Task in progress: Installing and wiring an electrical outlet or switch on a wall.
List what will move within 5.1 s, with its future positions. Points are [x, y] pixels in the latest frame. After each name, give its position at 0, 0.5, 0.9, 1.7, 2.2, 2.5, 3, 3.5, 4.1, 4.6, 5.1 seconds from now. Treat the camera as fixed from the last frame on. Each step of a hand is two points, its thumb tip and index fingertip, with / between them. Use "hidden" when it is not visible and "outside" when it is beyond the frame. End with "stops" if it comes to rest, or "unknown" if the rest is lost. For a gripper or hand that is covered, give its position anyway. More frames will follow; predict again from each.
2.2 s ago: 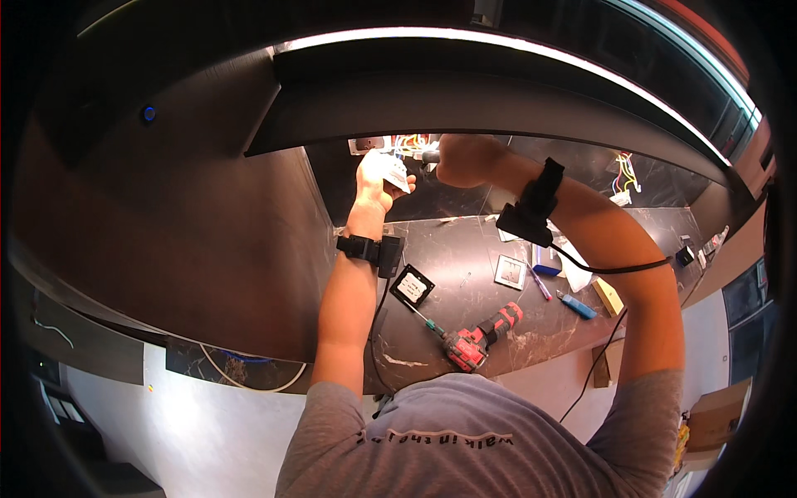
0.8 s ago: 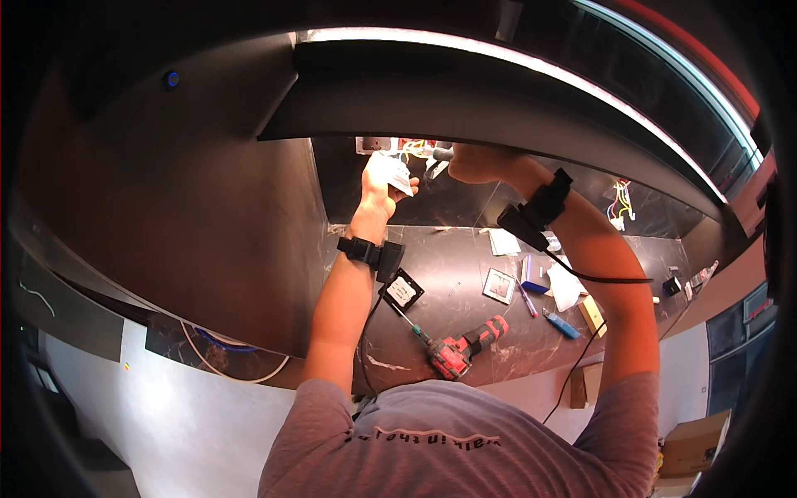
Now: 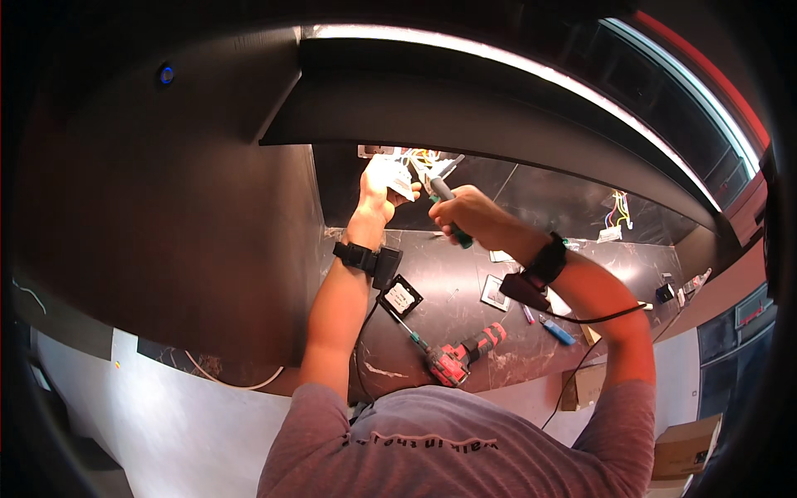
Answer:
green-handled needle-nose pliers: [441, 192] [432, 184] [426, 186] [461, 170] [447, 174] [457, 183] [452, 184] [446, 186] [446, 180] [462, 162] [455, 168]
right hand: [433, 217]/[441, 223] [438, 207]/[449, 217] [436, 213]/[439, 213] [468, 201]/[471, 207] [459, 203]/[458, 208] [471, 198]/[480, 199] [466, 203]/[478, 206] [458, 205]/[470, 211] [464, 210]/[468, 209] [482, 182]/[481, 184] [480, 193]/[486, 194]

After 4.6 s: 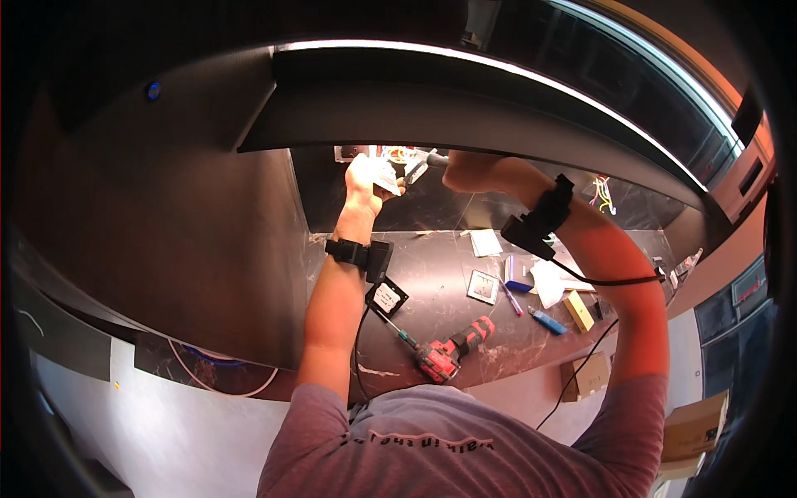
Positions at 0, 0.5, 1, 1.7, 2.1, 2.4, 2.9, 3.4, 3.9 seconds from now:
green-handled needle-nose pliers: [436, 161] [430, 167] [418, 168] [421, 169] [420, 167] [420, 168] [459, 230] [460, 294] [457, 293]
white socket module: [385, 177] [386, 181] [382, 177] [382, 177] [380, 178] [382, 177] [375, 173] [367, 174] [367, 179]
right hand: [456, 178]/[456, 181] [456, 190]/[462, 190] [442, 192]/[444, 191] [429, 188]/[433, 190] [432, 185]/[436, 194] [447, 188]/[452, 195] [475, 255]/[474, 257] [474, 314]/[475, 298] [469, 312]/[470, 301]

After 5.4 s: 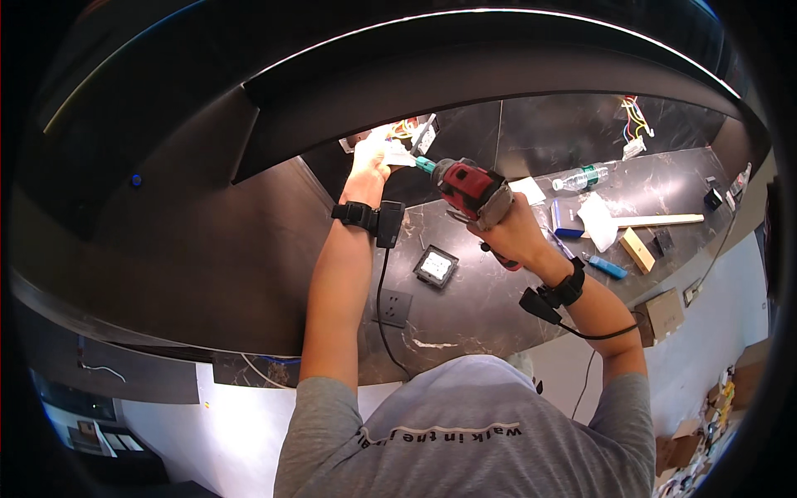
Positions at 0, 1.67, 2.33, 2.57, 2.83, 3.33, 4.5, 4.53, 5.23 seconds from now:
red cordless drill: [473, 197] [458, 183] [452, 184] [497, 214] [509, 303] [492, 324] [490, 163] [485, 163] [459, 156]
white socket module: [396, 154] [391, 155] [388, 153] [395, 156] [393, 155] [380, 164] [383, 155] stops
black-faced socket module: [423, 136] [423, 136] [423, 136] [423, 136] [423, 136] [423, 136] [418, 151] stops
left hand: [391, 127]/[394, 127] [378, 131]/[384, 128] [387, 136]/[389, 129] [386, 140]/[392, 133] [372, 140]/[386, 142] [362, 154]/[382, 149] [422, 154]/[417, 145] stops
right hand: [467, 222]/[469, 206] [457, 213]/[456, 195] [449, 209]/[456, 194] [496, 248]/[495, 204] [513, 319]/[506, 283] [499, 323]/[482, 306] [491, 194]/[496, 150] [485, 193]/[489, 149] [463, 181]/[475, 145]

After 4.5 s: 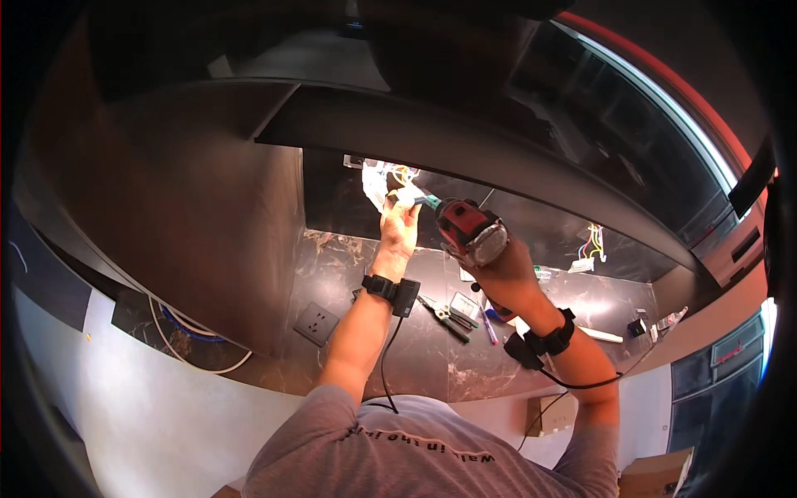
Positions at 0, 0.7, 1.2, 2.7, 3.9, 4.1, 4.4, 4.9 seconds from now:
green-handled needle-nose pliers: [448, 317] [448, 317] [448, 317] [448, 317] [445, 201] [435, 189] [426, 184] [430, 182]
red cordless drill: [471, 235] [456, 222] [456, 221] [423, 367] stops
left hand: [404, 198]/[402, 188] [409, 201]/[403, 185] [412, 201]/[401, 185] [401, 197]/[403, 195] [343, 174]/[377, 187] [384, 200]/[393, 197] [403, 201]/[401, 193] [399, 208]/[396, 194]
right hand: [457, 259]/[475, 224] [445, 242]/[466, 216] [444, 244]/[462, 211] [458, 331]/[469, 304] [451, 228]/[456, 222] [442, 215]/[455, 203] [437, 213]/[447, 201] [443, 198]/[447, 193]

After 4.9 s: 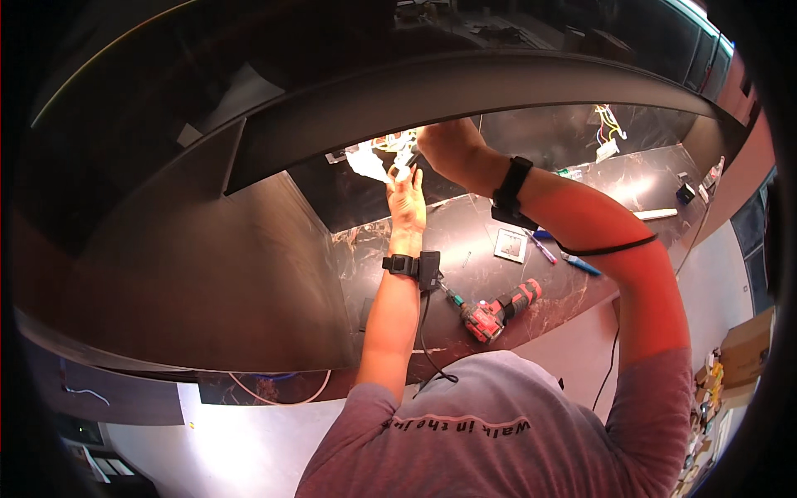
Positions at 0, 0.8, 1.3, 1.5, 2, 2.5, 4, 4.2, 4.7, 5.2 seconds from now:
green-handled needle-nose pliers: [415, 137] [412, 146] [432, 141] [414, 155] [398, 176] [439, 138] [428, 162] [428, 161] [440, 147] [440, 148]
left hand: [404, 173]/[396, 161] [340, 159]/[369, 158] [347, 153]/[371, 157] [345, 150]/[373, 155] [349, 148]/[374, 152] [357, 153]/[374, 160] [409, 168]/[403, 159] [404, 168]/[407, 160] [403, 171]/[401, 161] [401, 174]/[400, 163]
right hand: [438, 145]/[439, 139] [440, 173]/[441, 165] [457, 165]/[456, 164] [437, 176]/[434, 175] [415, 203]/[418, 199] [464, 158]/[462, 158] [448, 186]/[430, 190] [445, 182]/[425, 184] [462, 149]/[444, 154] [465, 157]/[448, 164]

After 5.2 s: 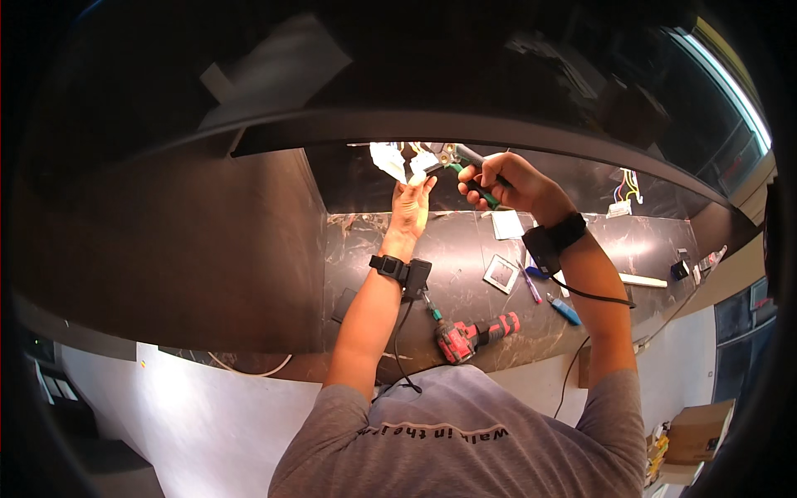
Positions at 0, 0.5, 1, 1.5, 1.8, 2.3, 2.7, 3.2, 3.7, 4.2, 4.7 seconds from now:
green-handled needle-nose pliers: [464, 164] [470, 174] [468, 164] [497, 245] [486, 290] [479, 292] [479, 292] [501, 270] [490, 296] [511, 216] [472, 165]
right hand: [487, 181]/[467, 183] [488, 199]/[469, 199] [494, 181]/[473, 182] [520, 279]/[496, 272] [502, 323]/[480, 314] [494, 325]/[475, 317] [495, 326]/[476, 316] [496, 303]/[494, 297] [484, 323]/[484, 313] [519, 248]/[512, 241] [491, 193]/[483, 193]

